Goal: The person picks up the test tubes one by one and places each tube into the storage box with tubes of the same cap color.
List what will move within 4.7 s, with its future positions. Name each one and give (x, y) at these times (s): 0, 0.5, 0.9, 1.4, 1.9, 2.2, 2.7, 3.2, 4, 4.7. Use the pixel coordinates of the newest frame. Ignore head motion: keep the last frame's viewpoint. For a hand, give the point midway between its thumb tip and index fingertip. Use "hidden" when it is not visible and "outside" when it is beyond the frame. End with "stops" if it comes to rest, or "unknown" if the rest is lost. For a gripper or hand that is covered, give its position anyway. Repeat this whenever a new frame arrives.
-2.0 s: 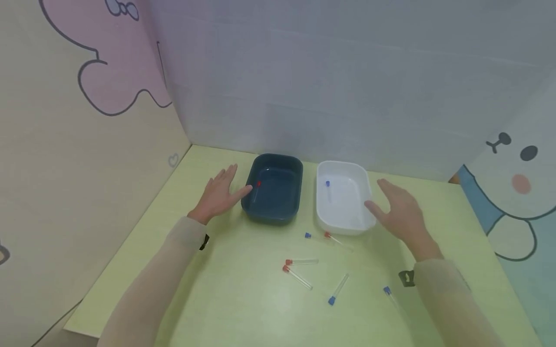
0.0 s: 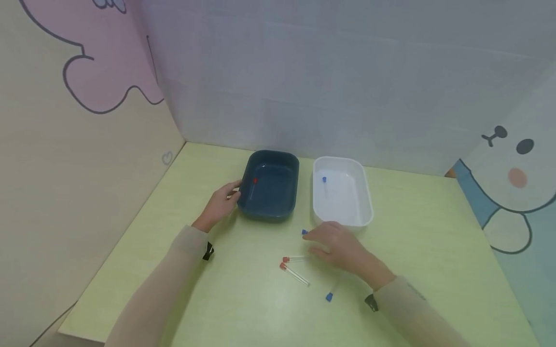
red-capped test tube: (295, 275) (295, 275) (295, 275) (292, 274) (293, 274) (293, 267) (294, 251) (296, 237) (299, 226) (298, 221)
right hand: (305, 245) (298, 255) (293, 268) (294, 276) (298, 276) (294, 268) (291, 248) (293, 235) (297, 222) (297, 221)

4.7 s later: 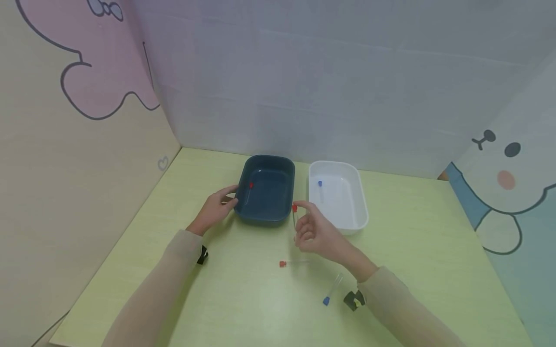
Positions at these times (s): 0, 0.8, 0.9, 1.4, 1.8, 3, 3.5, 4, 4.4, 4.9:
red-capped test tube: (295, 225) (289, 205) (288, 202) (280, 188) (272, 184) (258, 188) (255, 192) stops
right hand: (294, 224) (285, 204) (283, 201) (277, 188) (270, 183) (255, 187) (254, 191) (252, 192) (248, 187) (254, 183)

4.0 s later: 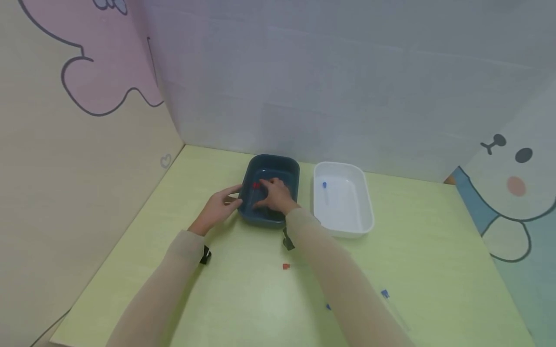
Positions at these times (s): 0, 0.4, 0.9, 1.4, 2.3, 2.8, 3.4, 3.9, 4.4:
right hand: (255, 192) (252, 187) (258, 184) (270, 185) (277, 201) (278, 218) (286, 238) (290, 253) (295, 262)

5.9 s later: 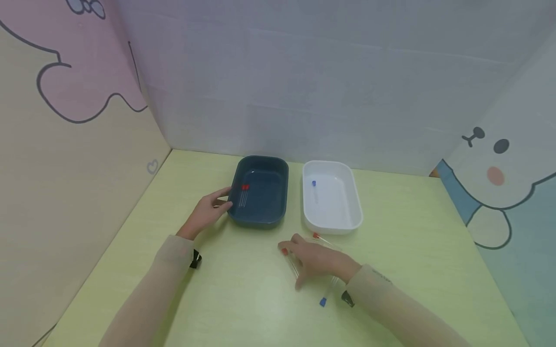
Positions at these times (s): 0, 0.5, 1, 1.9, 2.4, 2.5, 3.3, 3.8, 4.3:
red-capped test tube: (291, 264) (290, 262) (283, 252) (274, 202) (268, 189) (267, 188) (260, 187) (258, 191) (255, 194)
right hand: (286, 267) (286, 264) (279, 253) (268, 201) (264, 188) (263, 187) (256, 186) (254, 190) (250, 194)

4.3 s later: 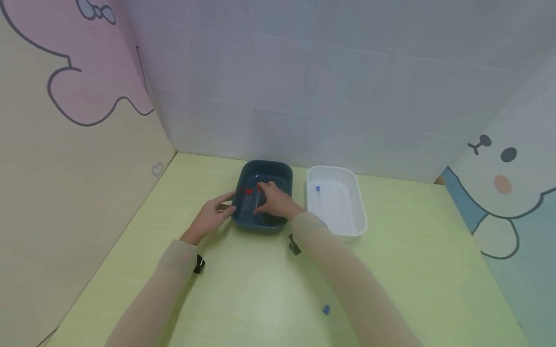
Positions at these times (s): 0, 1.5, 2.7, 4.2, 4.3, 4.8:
right hand: (253, 197) (250, 196) (286, 184) (327, 242) (329, 245) (334, 251)

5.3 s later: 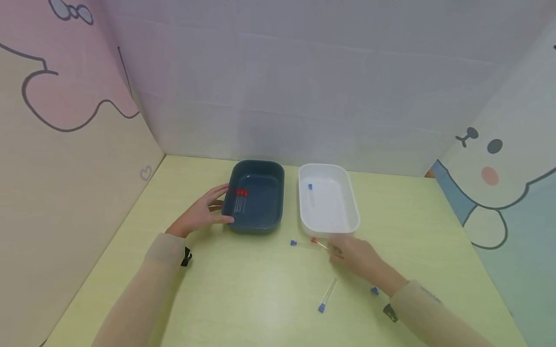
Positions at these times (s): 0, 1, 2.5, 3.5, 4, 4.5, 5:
red-capped test tube: (326, 247) (323, 253) (307, 244) (308, 241) (308, 233) (306, 223) (300, 204)
blue-capped test tube: (307, 244) (307, 252) stops
right hand: (333, 257) (330, 258) (306, 242) (306, 242) (305, 233) (305, 221) (299, 202)

